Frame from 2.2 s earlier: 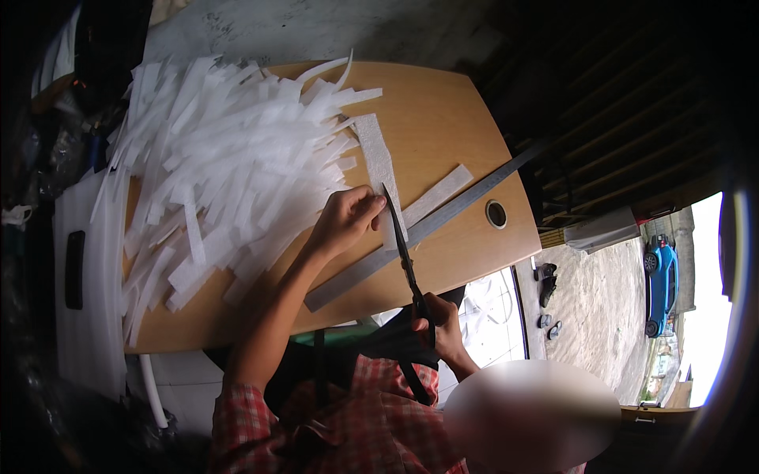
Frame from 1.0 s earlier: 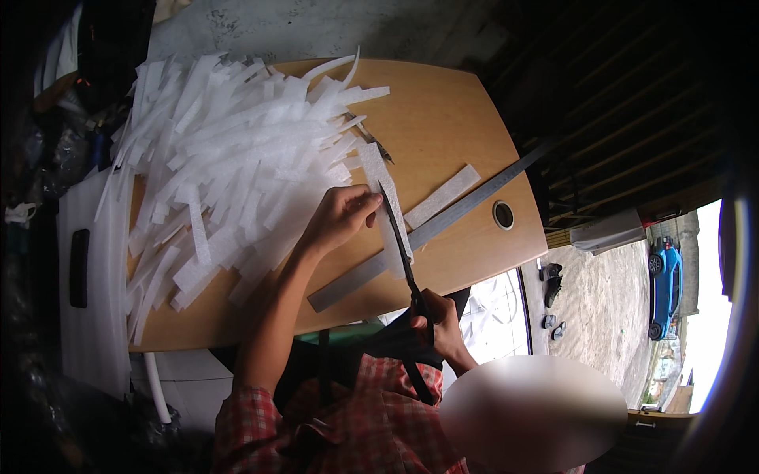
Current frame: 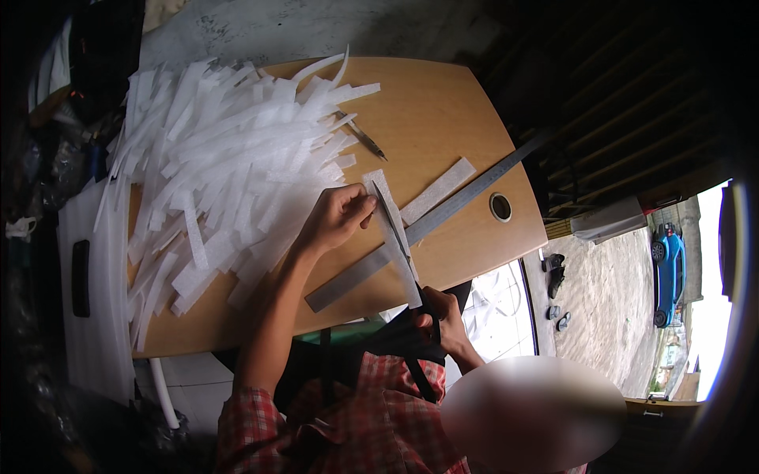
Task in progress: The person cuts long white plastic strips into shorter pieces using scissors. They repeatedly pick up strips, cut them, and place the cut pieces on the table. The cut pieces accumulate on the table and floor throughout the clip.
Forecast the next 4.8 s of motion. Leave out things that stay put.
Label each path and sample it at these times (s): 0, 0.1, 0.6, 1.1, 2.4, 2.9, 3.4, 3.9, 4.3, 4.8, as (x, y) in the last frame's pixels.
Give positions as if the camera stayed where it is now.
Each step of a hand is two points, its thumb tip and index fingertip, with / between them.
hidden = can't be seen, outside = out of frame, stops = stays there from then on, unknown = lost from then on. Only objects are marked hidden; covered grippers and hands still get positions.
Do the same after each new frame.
black scissors: (407, 261) (407, 259) (404, 245) (468, 242) (475, 241) (473, 238) (471, 239) (461, 258) (417, 286) (393, 278)
short white foam strip: (391, 231) (392, 233) (377, 236) (396, 230) hidden hidden hidden hidden hidden hidden
short white foam strip: (434, 193) (434, 193) (434, 193) (434, 193) (402, 220) (364, 243) (360, 250) (361, 237) (324, 149) (337, 156)
left hand: (375, 200)/(369, 214) (375, 202)/(368, 217) (370, 194)/(362, 214) (386, 231)/(399, 222) (350, 247)/(374, 237) (292, 278)/(324, 275) (295, 286)/(313, 284) (364, 240)/(357, 224) (315, 133)/(307, 143) (328, 146)/(321, 156)
right hand: (418, 321)/(423, 313) (421, 318)/(423, 313) (428, 305)/(420, 303) (480, 271)/(461, 278) (503, 267)/(467, 270) (503, 260)/(467, 266) (501, 259)/(465, 263) (482, 299)/(460, 295) (440, 351)/(424, 326) (404, 347)/(412, 323)

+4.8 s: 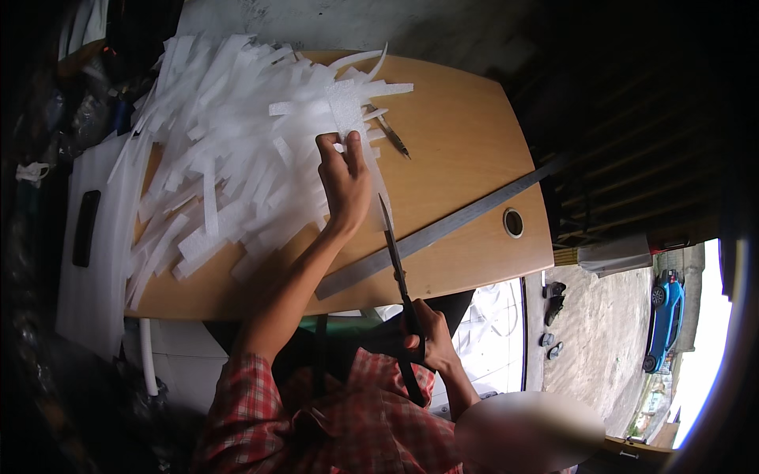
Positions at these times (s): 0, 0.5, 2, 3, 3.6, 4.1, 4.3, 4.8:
black scissors: (398, 274) (396, 274) (402, 265) (404, 255) (414, 243) (414, 240) (418, 234) (420, 238)
short white foam strip: (362, 145) (361, 150) (380, 154) (391, 164) (404, 186) (405, 199) (408, 207) (408, 213)
left hand: (354, 133)/(346, 143) (357, 136)/(345, 144) (371, 144)/(364, 175) (385, 156)/(373, 187) (397, 167)/(387, 193) (399, 170)/(389, 186) (404, 176)/(393, 193) (394, 167)/(382, 184)
right hand: (401, 343)/(410, 323) (400, 342)/(410, 324) (391, 334)/(411, 320) (398, 320)/(410, 310) (409, 305)/(416, 300) (414, 300)/(417, 297) (432, 296)/(421, 290) (417, 292)/(420, 286)

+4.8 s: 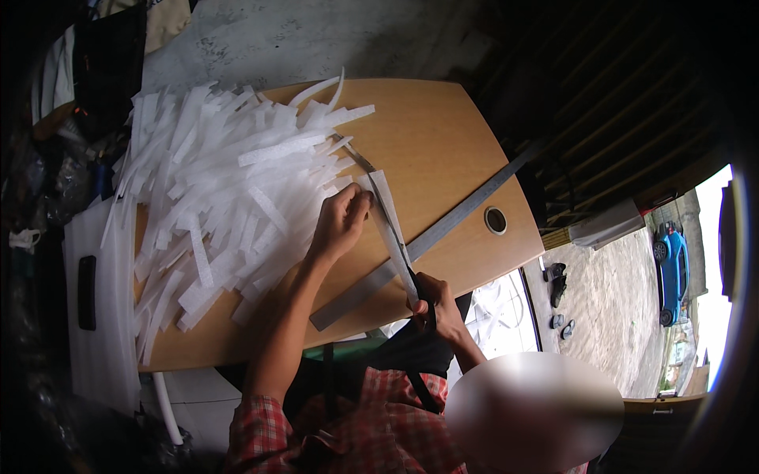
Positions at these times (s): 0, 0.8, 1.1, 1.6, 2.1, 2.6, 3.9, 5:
black scissors: (406, 256) (447, 254) (508, 291) (483, 326) (446, 322) (456, 314) (457, 319) (531, 280)
short white foam strip: (389, 235) (366, 234) (356, 237) hidden hidden hidden hidden hidden
left hand: (368, 192)/(360, 211) (342, 190)/(333, 179) (343, 239)/(361, 233) (331, 182)/(343, 146) (489, 273)/(498, 247) (493, 282)/(493, 248) (494, 280)/(492, 244) (527, 220)/(521, 205)
right hand: (411, 308)/(415, 301) (457, 300)/(447, 303) (509, 321)/(493, 328) (471, 334)/(468, 350) (430, 323)/(439, 336) (446, 324)/(454, 324) (449, 325)/(452, 328) (503, 315)/(522, 319)

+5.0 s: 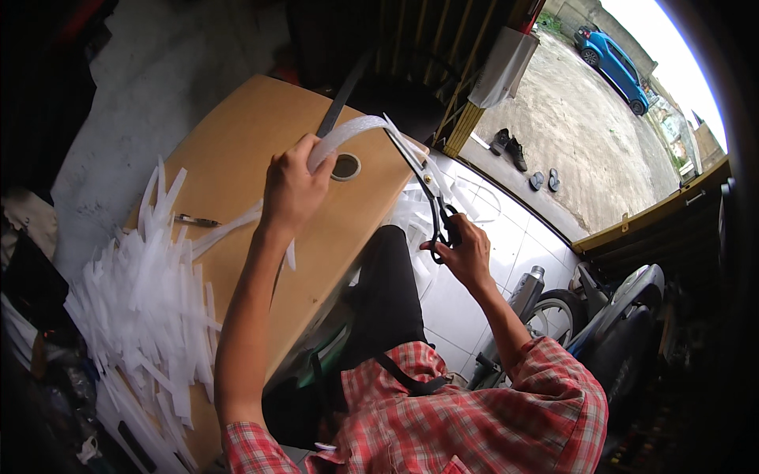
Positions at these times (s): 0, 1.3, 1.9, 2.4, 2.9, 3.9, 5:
black scissors: (427, 190) (409, 33) outside (404, 99) (466, 126) (360, 274) (330, 272)
long white foam strip: (401, 140) (317, 13) outside (304, 125) (277, 115) (248, 139) (266, 146)
left hand: (335, 157)/(323, 147) (141, 258)/(146, 267) (150, 272)/(155, 280) (206, 252)/(212, 255) (229, 251)/(234, 253) (250, 263)/(249, 267) (246, 271)/(241, 277)
right hand: (422, 245)/(449, 232) (411, 74)/(445, 54) outside (414, 74)/(439, 99) (504, 124)/(486, 152) (426, 295)/(411, 293) (360, 289)/(376, 282)

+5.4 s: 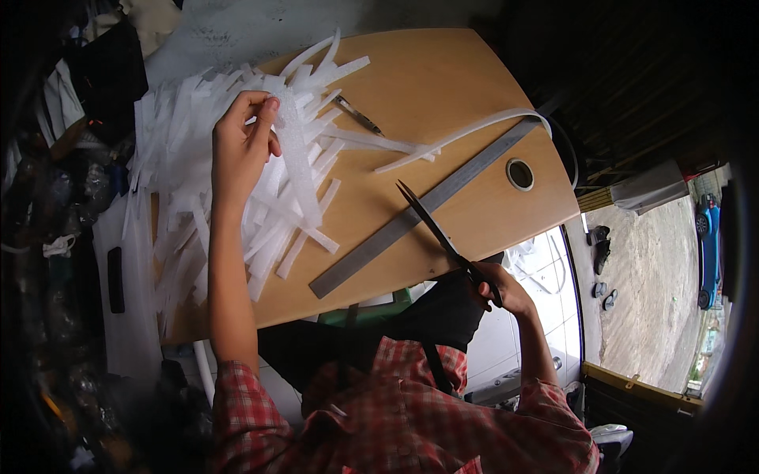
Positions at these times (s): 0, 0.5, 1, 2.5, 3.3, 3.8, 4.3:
long white foam strip: (504, 115) (504, 115) (481, 158) (444, 172) (443, 168) (446, 159) (448, 157)
cut white foam piece: (294, 154) (288, 169) (283, 185) stops
left hand: (278, 101)/(277, 109) (351, 133)/(340, 110) (363, 203)/(361, 202) (322, 253)/(318, 253) (319, 250)/(330, 240) stops
right hand: (484, 287)/(473, 289) (497, 295)/(473, 294) (495, 305)/(475, 303) (494, 296)/(485, 300) (496, 296)/(484, 298) (483, 295)/(487, 294) (495, 294)/(489, 300)

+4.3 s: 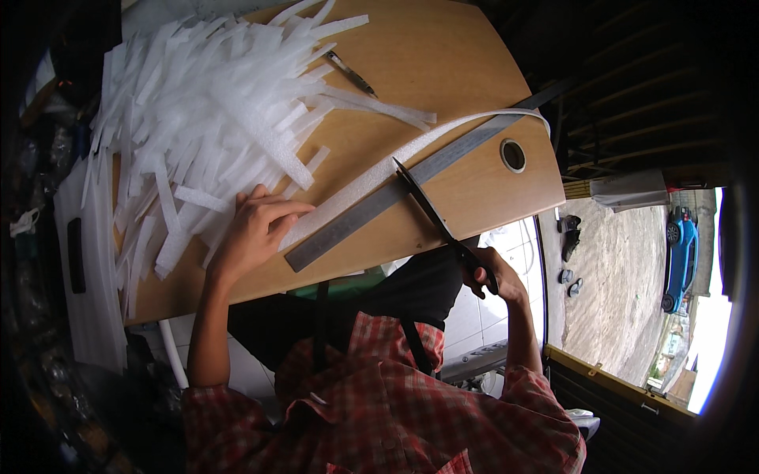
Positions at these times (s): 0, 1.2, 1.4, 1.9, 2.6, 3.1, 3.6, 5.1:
long white foam strip: (445, 128) (496, 118) (496, 118) (492, 117) (429, 125) (397, 150) (420, 141) (449, 137)
cut white foam piece: hidden (215, 144) (191, 102) (206, 106) hidden hidden hidden hidden
left hand: (293, 219)/(307, 209) (213, 168)/(221, 158) (165, 123)/(167, 111) (433, 139)/(424, 125) (339, 152)/(337, 150) (304, 214)/(301, 208) (350, 185)/(349, 174) (378, 167)/(368, 166)
right hand: (484, 275)/(471, 279) (464, 280)/(453, 272) (473, 279)/(457, 277) (477, 284)/(468, 285) (475, 280)/(460, 281) (475, 279)/(447, 262) (482, 279)/(461, 280) (461, 272)/(458, 270)

